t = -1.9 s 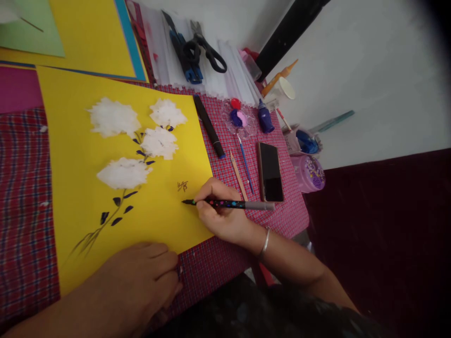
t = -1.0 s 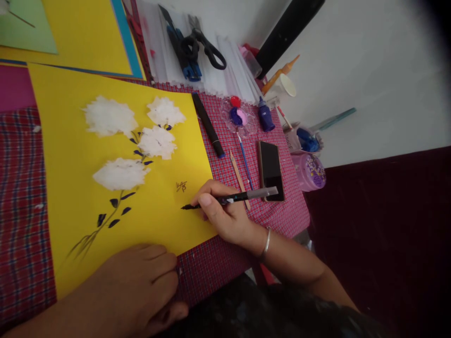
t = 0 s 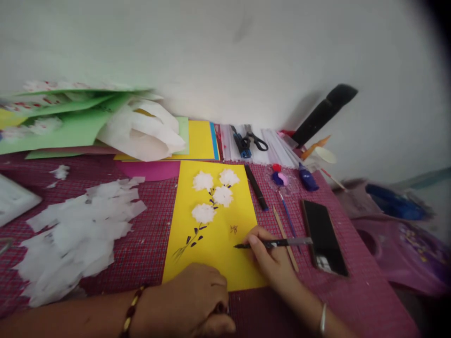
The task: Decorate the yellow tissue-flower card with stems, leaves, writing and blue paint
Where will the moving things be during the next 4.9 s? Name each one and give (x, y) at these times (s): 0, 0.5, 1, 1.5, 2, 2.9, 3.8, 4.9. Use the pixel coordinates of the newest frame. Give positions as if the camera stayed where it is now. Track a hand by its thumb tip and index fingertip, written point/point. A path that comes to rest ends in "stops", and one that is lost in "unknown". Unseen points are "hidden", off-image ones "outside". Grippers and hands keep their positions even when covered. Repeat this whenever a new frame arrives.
black patterned brush pen with gray end: (272, 244) (272, 238) (277, 236) (277, 255) stops
left hand: (241, 335)/(219, 319) (229, 284)/(213, 296) (235, 304)/(219, 299) (233, 314)/(224, 316) (230, 315)/(223, 319) stops
right hand: (249, 233)/(249, 249) (250, 228)/(250, 242) (254, 228)/(252, 229) (250, 245)/(251, 249) stops

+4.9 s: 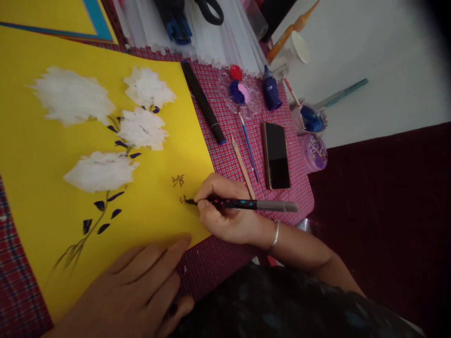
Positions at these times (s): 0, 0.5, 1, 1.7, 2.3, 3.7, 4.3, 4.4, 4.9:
black patterned brush pen with gray end: (239, 204) (242, 202) (240, 202) (248, 231) (244, 229) (248, 227) (249, 228) (251, 227) (262, 222)
left hand: (183, 286)/(178, 285) (182, 288)/(177, 287) (184, 287)/(179, 286) (196, 305)/(187, 292) (195, 302)/(188, 290) (193, 298)/(187, 292) (191, 300)/(188, 291) (192, 300)/(187, 294) (195, 298)/(187, 289)
right hand: (201, 203)/(203, 210) (203, 202)/(206, 208) (203, 196)/(205, 204) (210, 222)/(213, 230) (208, 219)/(211, 230) (212, 219)/(215, 229) (212, 223)/(217, 232) (215, 222)/(220, 230) (239, 218)/(228, 203)

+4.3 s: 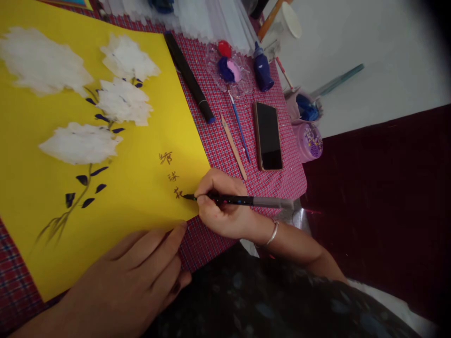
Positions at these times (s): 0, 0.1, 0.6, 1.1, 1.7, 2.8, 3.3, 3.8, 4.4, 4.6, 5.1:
yellow card with white tissue flowers: (92, 144) (92, 144) (92, 144) (92, 144) (92, 144) (92, 144) (92, 144) outside hidden hidden hidden
black patterned brush pen with gray end: (237, 200) (239, 199) (246, 188) (259, 255) (239, 280) (221, 310) (266, 220) (255, 199) (169, 131) hidden hidden
left hand: (181, 269)/(179, 264) (182, 270)/(178, 267) (184, 267)/(178, 262) (171, 298)/(138, 316) (187, 310)/(164, 306) outside unknown
right hand: (200, 198)/(204, 205) (204, 196)/(207, 203) (223, 184)/(212, 171) (237, 273)/(229, 264) outside/(202, 297) outside (251, 225)/(246, 232) (245, 199)/(238, 200) (181, 124)/(151, 99) (153, 75)/(110, 34) (183, 74)/(165, 57)

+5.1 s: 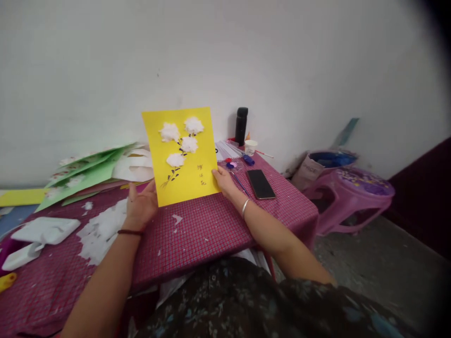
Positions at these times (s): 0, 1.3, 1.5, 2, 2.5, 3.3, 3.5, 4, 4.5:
yellow card with white tissue flowers: (183, 156) (172, 155) stops
left hand: (134, 179)/(162, 179) (175, 198)/(174, 193) (175, 199)/(173, 193) (173, 196)/(173, 192) (174, 199)/(172, 192) (172, 192)/(173, 191) (172, 192)/(173, 192) (172, 193)/(173, 193) (175, 201)/(174, 194)
right hand: (211, 171)/(207, 170) (210, 179)/(206, 176) stops

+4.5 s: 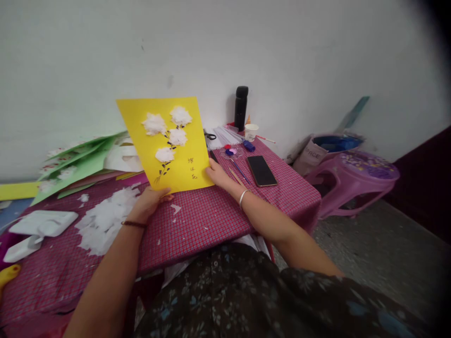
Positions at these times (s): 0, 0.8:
right hand: (206, 170)/(200, 164) (209, 159)/(204, 157)

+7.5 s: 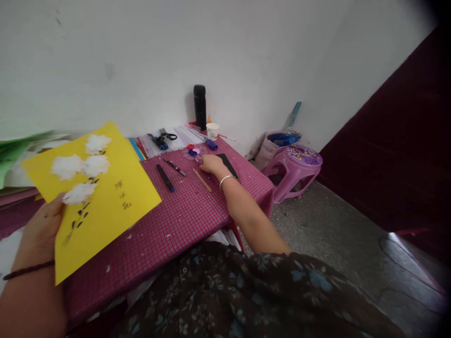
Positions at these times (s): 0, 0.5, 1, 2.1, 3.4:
thin blue paintbrush: (202, 164) (187, 153) (183, 160) (187, 143) (198, 148)
right hand: (202, 167)/(201, 166) (189, 158)/(191, 161) (185, 164)/(187, 166) (199, 139)/(196, 142) (208, 141)/(205, 144)

